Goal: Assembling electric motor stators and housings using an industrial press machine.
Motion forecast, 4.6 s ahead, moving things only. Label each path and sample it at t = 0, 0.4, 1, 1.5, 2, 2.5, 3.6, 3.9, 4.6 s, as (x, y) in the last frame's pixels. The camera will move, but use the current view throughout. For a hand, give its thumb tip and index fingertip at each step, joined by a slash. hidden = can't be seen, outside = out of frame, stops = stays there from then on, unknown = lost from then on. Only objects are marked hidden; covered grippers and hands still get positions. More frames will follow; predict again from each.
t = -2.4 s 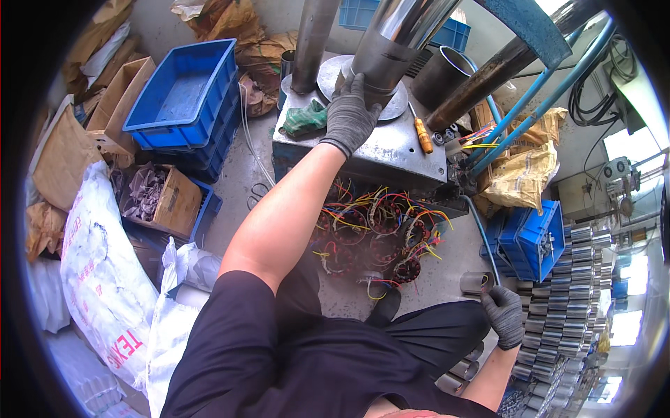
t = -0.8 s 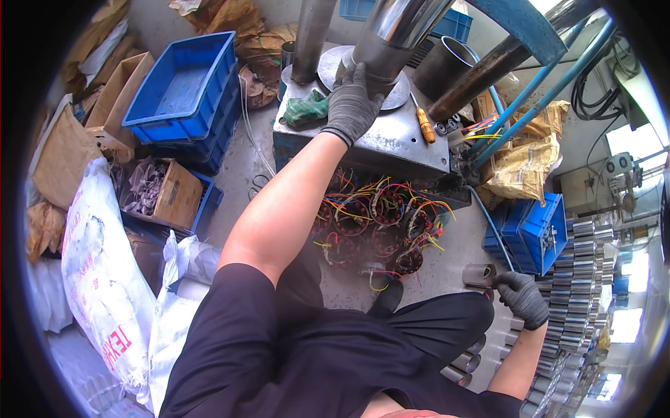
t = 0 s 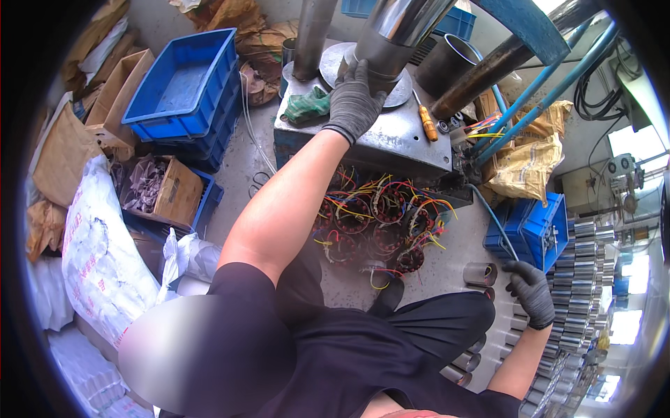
press lever with ball knob: (496, 224) (496, 224) (502, 219) (531, 181) (533, 182) (533, 182) (523, 178) (530, 183) (513, 223)
left hand: (379, 93)/(360, 59) (379, 93)/(360, 59) (381, 93)/(362, 59) (389, 112)/(382, 80) (415, 206)/(432, 180) (404, 141)/(397, 115) (412, 137)/(416, 128) (425, 150)/(427, 131) (386, 90)/(383, 85)
right hand: (511, 280)/(503, 272) (517, 276)/(510, 267) (532, 261)/(529, 249) (576, 139)/(579, 139) (571, 143)/(574, 147) (569, 142)/(570, 147) (567, 142)/(566, 146) (572, 148)/(571, 153) (529, 138)/(540, 112)

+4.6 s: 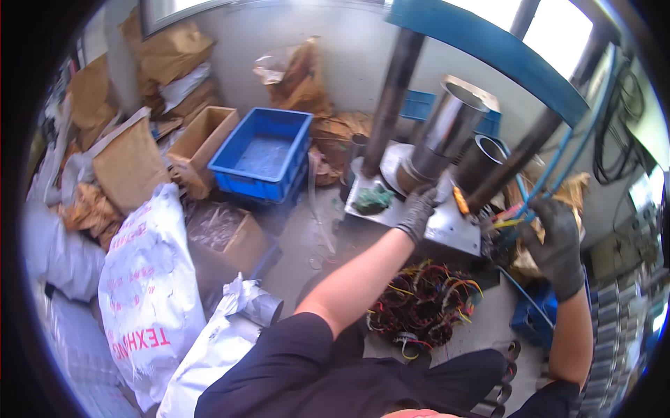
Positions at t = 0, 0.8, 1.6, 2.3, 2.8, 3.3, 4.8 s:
shiny steel motor housing: (452, 120) (472, 149) (458, 261) (433, 228) (480, 309) (496, 412) hidden
dull grey steel sleeve: (429, 161) (439, 175) (448, 214) (423, 177) (424, 195) (445, 225) (450, 226)
left hand: (435, 190)/(433, 186) (433, 182)/(444, 187) (436, 200)/(439, 195) (443, 178)/(426, 170) (447, 164)/(436, 160) (467, 195)/(451, 190) (433, 223)/(437, 225)
right hand: (527, 225)/(534, 206) (480, 161)/(474, 152) (494, 288)/(478, 272) (458, 256)/(450, 256) (485, 299)/(473, 296) (498, 397)/(494, 393) (468, 236)/(459, 231)

